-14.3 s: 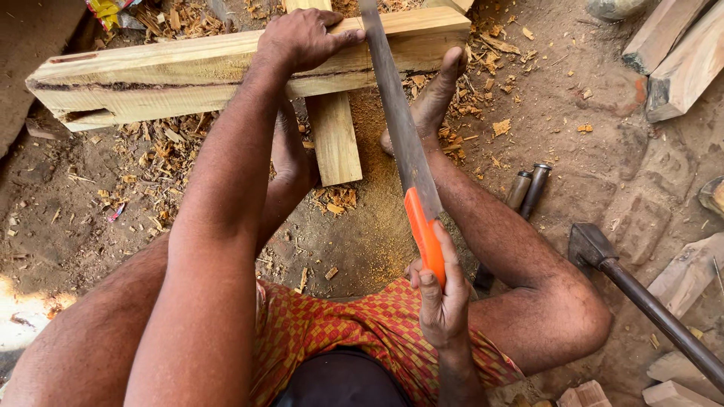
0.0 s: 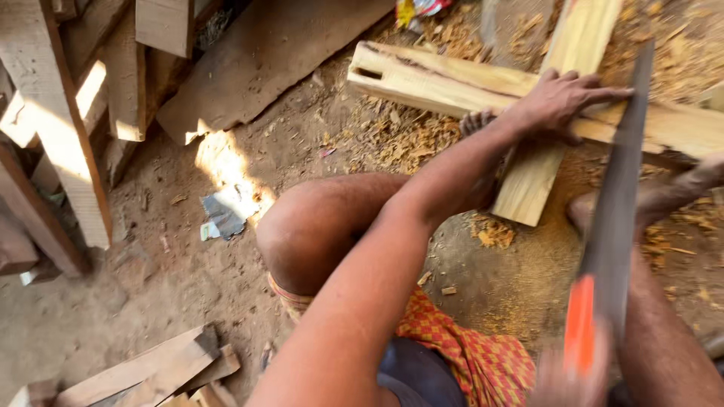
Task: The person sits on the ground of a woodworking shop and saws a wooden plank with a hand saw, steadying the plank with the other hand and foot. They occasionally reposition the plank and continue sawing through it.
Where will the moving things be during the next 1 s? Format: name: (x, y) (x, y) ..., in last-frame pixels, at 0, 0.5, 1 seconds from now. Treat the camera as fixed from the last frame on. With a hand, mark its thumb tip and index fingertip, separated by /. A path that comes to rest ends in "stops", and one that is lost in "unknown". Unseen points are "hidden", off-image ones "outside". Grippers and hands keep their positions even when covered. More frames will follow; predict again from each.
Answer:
long pale wooden plank with mortise: (543, 104) (528, 107) (515, 109)
hand saw with orange handle: (609, 232) (575, 351) (569, 255)
right hand: (580, 310)/(623, 290) (648, 186)/(688, 155) (528, 374)/(550, 343)

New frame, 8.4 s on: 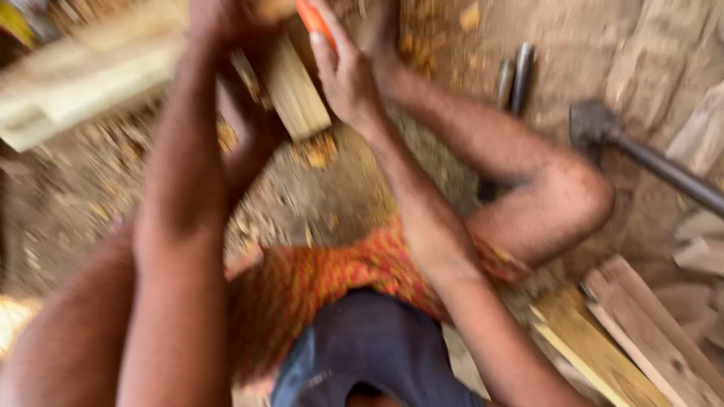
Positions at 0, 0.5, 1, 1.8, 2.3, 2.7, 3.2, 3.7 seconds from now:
long pale wooden plank with mortise: (181, 51) (190, 41) (179, 36) (161, 28) (156, 23) (186, 35) (187, 42) (187, 43)
hand saw with orange handle: (308, 11) outside (400, 186) (417, 95) (408, 81) (397, 83) (348, 60) (341, 50)
right hand: (331, 53)/(328, 11) (334, 58)/(333, 17) (469, 339)/(470, 299) (463, 228)/(466, 189) (449, 196)/(450, 159) (446, 213)/(445, 170) (400, 178)/(403, 134) (390, 164)/(392, 117)

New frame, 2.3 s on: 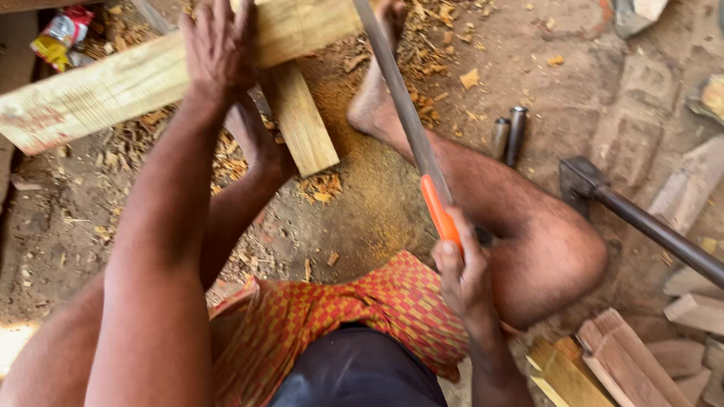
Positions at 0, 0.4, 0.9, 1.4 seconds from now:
long pale wooden plank with mortise: (187, 68) (211, 79) (212, 86) (212, 87)
hand saw with orange handle: (414, 136) (404, 136) (361, 114) (356, 106)
left hand: (256, 75)/outside (263, 101)/(256, 20) (301, 98)/(289, 13) (305, 98)/(293, 13)
right hand: (449, 243)/(450, 208) (445, 260)/(446, 219) (404, 224)/(407, 183) (395, 210)/(398, 167)

